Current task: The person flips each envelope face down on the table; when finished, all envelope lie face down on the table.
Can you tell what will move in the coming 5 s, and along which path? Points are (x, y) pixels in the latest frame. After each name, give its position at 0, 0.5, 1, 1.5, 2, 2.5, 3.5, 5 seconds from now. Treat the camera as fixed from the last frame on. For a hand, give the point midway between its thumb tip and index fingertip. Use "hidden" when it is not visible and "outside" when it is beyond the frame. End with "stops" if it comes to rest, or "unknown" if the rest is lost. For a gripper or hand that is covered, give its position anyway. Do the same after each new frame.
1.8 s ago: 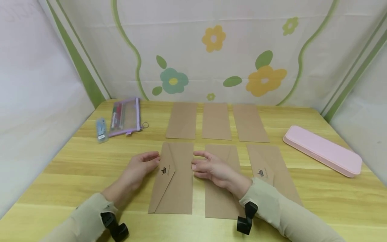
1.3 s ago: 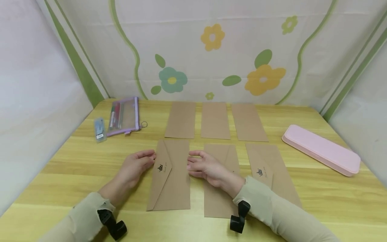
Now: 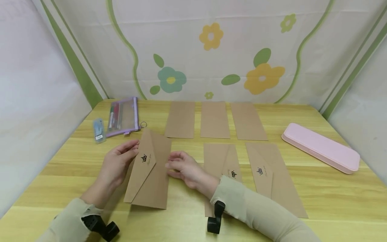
brown paper envelope: (151, 169) (154, 166) (158, 166) (163, 166) (166, 166) (168, 168) (172, 170) (174, 173)
left hand: (138, 145) (147, 140) (153, 138) (163, 141) (169, 145) (160, 142) (157, 160) (163, 159)
right hand: (167, 161) (165, 158) (161, 154) (160, 149) (169, 151) (181, 153) (189, 161) (188, 166)

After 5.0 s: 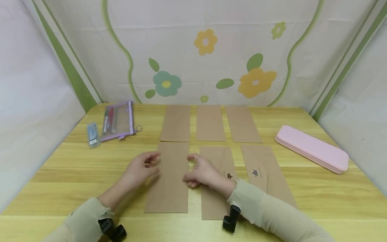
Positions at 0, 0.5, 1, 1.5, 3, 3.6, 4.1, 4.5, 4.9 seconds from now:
brown paper envelope: (220, 182) (220, 182) (220, 182) (220, 182) (204, 176) (192, 173) (190, 170) (194, 170) (198, 169)
left hand: (159, 163) (183, 156) (199, 161) (204, 164) (190, 153) (179, 149) (181, 143) (192, 140) (197, 141)
right hand: (185, 169) (202, 165) (225, 163) (228, 164) (217, 160) (200, 159) stops

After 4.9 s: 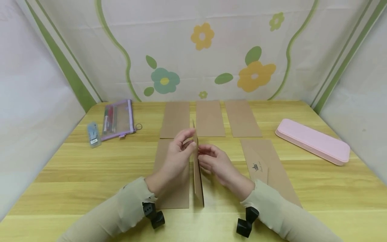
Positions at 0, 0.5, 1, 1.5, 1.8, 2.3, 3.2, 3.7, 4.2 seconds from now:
brown paper envelope: (197, 165) (198, 166) (201, 165) (208, 166) (211, 163) (210, 155) (213, 163) (214, 169) (215, 171)
left hand: (195, 137) (197, 137) (199, 138) (203, 143) (205, 144) (193, 144) (194, 152) (196, 158) (198, 159)
right hand: (198, 154) (196, 159) (198, 159) (210, 156) (217, 151) (226, 151) (231, 161) (230, 165) (230, 165)

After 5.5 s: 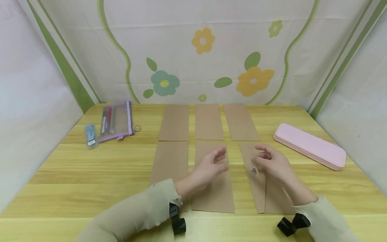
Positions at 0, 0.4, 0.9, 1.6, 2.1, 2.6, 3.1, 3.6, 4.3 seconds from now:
brown paper envelope: (266, 177) (266, 177) (264, 177) (264, 175) (256, 171) (249, 169) (247, 169) (249, 166) (255, 171)
left hand: (228, 158) (239, 161) (245, 164) (245, 161) (241, 157) (237, 152) (240, 147) (247, 148) (254, 152)
right hand: (254, 152) (275, 156) (278, 160) (276, 161) (265, 159) (254, 158) (249, 157) (249, 154) (253, 153)

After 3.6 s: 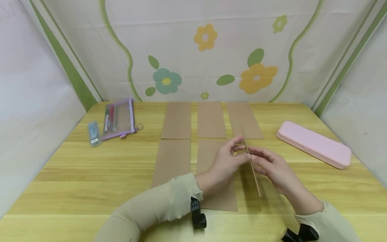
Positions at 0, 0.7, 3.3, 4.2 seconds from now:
brown paper envelope: (252, 165) (258, 170) (262, 168) hidden
left hand: (249, 146) (256, 151) (242, 157) unknown
right hand: (252, 153) (256, 152) (275, 163) unknown

